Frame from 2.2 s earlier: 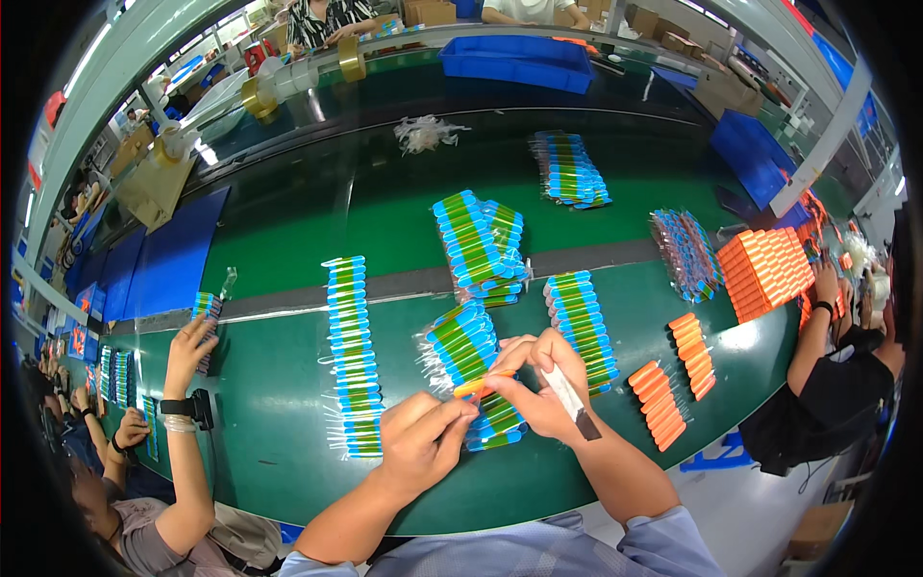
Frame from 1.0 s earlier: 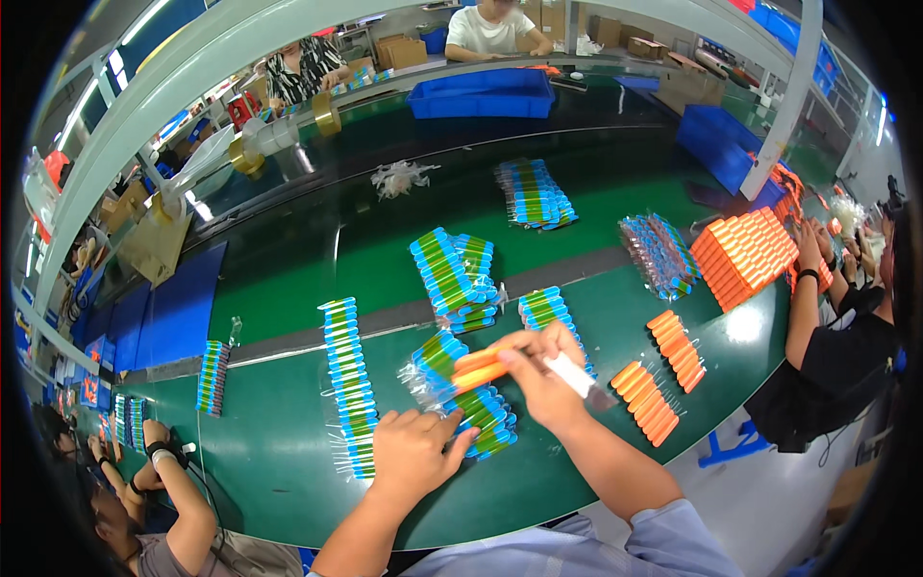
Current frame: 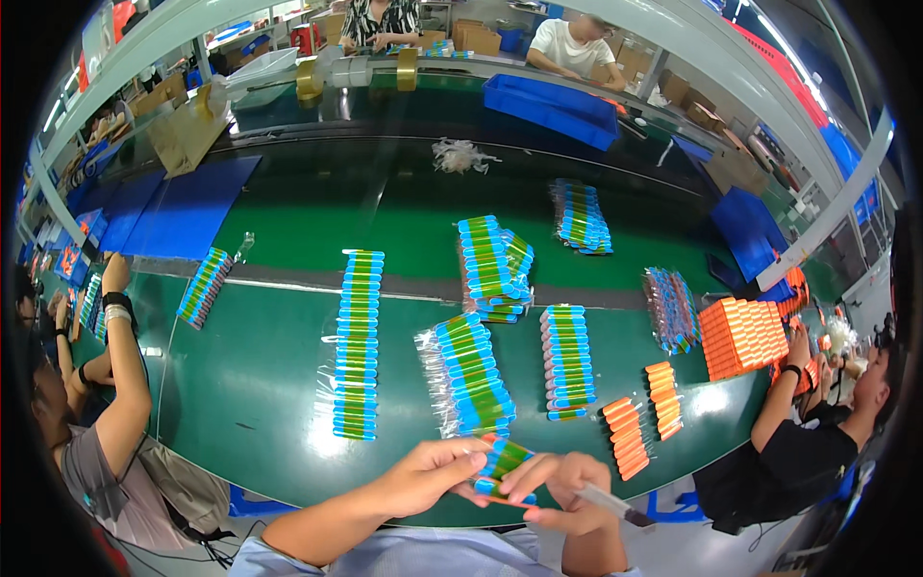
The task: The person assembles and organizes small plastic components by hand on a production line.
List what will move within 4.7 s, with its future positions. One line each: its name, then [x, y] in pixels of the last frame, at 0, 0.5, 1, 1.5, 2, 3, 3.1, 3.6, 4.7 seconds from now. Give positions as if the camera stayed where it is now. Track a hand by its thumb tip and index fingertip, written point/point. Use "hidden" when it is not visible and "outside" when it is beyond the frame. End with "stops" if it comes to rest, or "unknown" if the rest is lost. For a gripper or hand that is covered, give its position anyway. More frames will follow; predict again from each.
orange strip of plastic pieces with blue-green backing: [508, 472] [465, 505] [423, 522] [472, 495] [457, 510] [458, 492] [456, 500] [442, 497] [429, 486]
white-handled blade knife: [611, 503] [558, 464] [577, 435] stops
left hand: [471, 448]/[505, 454] [422, 519]/[440, 507] [457, 520]/[472, 524] [459, 521]/[469, 491] [464, 510]/[470, 504] [463, 484]/[470, 474] [457, 491]/[465, 482] [443, 483]/[446, 493] [417, 469]/[435, 462]
right hand: [524, 510]/[561, 489] [548, 480]/[586, 455] [469, 531]/[451, 473] [502, 498]/[517, 484] [498, 503]/[499, 496] [464, 500]/[473, 505] [477, 493]/[489, 491] [473, 480]/[472, 465] [443, 504]/[449, 490]

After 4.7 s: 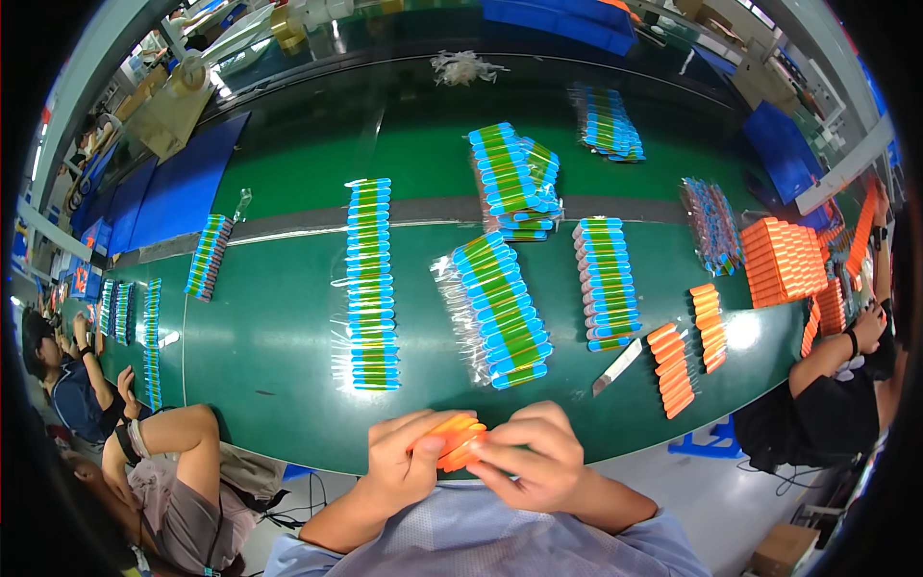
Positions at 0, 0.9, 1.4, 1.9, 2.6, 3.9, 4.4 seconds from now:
orange strip of plastic pieces with blue-green backing: [457, 440] [476, 442] [485, 429] [509, 417] [501, 399] [429, 427] [427, 428]
left hand: [442, 423]/[464, 410] [478, 441]/[492, 410] [516, 442]/[523, 413] [506, 442]/[513, 410] [496, 419]/[500, 397] [471, 431]/[497, 412] [471, 428]/[485, 420]
right hand: [475, 458]/[479, 445] [492, 446]/[484, 438] [523, 429]/[536, 421] [546, 460]/[549, 424] [532, 396]/[530, 384] [494, 446]/[495, 440] [505, 417]/[516, 409]

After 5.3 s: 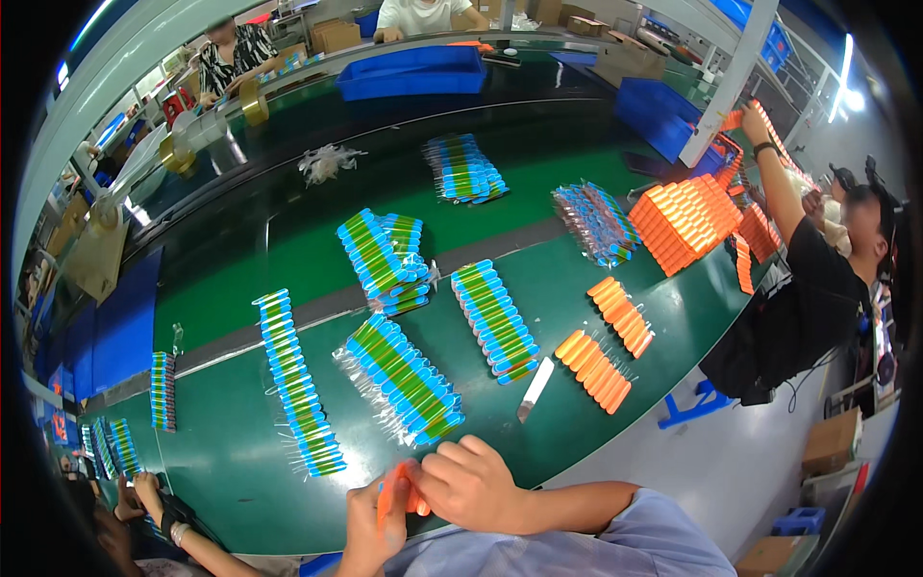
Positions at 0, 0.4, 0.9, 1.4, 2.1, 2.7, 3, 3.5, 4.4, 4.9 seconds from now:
orange strip of plastic pieces with blue-green backing: [402, 493] [380, 485] [366, 481] [408, 481] [407, 493] [423, 471] [419, 478] [420, 482] [426, 496] [450, 483]
left hand: [418, 491]/[415, 473] [401, 477]/[413, 468] [389, 479]/[415, 451] [414, 490]/[418, 471] [419, 491]/[427, 477] [416, 481]/[420, 465] [424, 491]/[422, 461] [407, 497]/[428, 468] [436, 528]/[406, 495] [420, 509]/[412, 487]
right hand: [425, 483]/[420, 472] [418, 495]/[416, 490] [422, 485]/[415, 476] [439, 460]/[449, 433] [432, 501]/[423, 487] [437, 514]/[411, 500] [442, 503]/[425, 494] [450, 497]/[448, 493] [455, 490]/[443, 482] [423, 509]/[414, 501]

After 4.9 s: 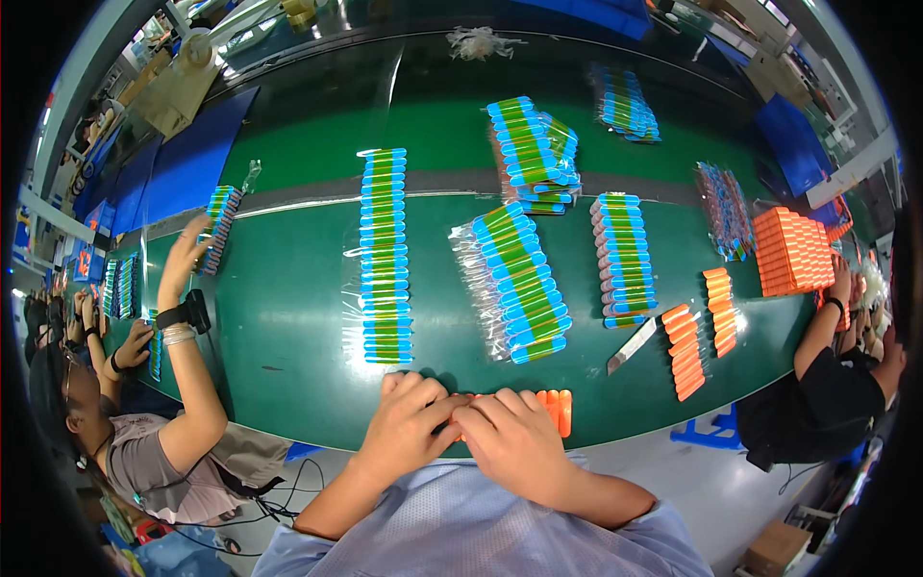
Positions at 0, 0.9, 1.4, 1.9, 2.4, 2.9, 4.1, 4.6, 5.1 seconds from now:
orange strip of plastic pieces with blue-green backing: [512, 413] [507, 410] [513, 410] [508, 426] [514, 414] [503, 415] [395, 451] [400, 469] [399, 444]
piece of clear tape: hidden [491, 442] [482, 451] [578, 440] [670, 435] hidden hidden hidden hidden
left hand: [466, 430]/[469, 403] [460, 433]/[459, 409] [464, 425]/[493, 410] [468, 416]/[488, 410] [473, 415]/[494, 405] [472, 444]/[468, 417] [394, 470]/[402, 450] [403, 479]/[405, 461] [405, 473]/[403, 454]
right hand: [473, 432]/[470, 420] [497, 463]/[498, 461] [500, 465]/[500, 460] [601, 497]/[618, 480] [751, 432]/[733, 439] [587, 426]/[579, 398] [503, 482]/[501, 460] [482, 457]/[477, 432] [490, 472]/[491, 457]

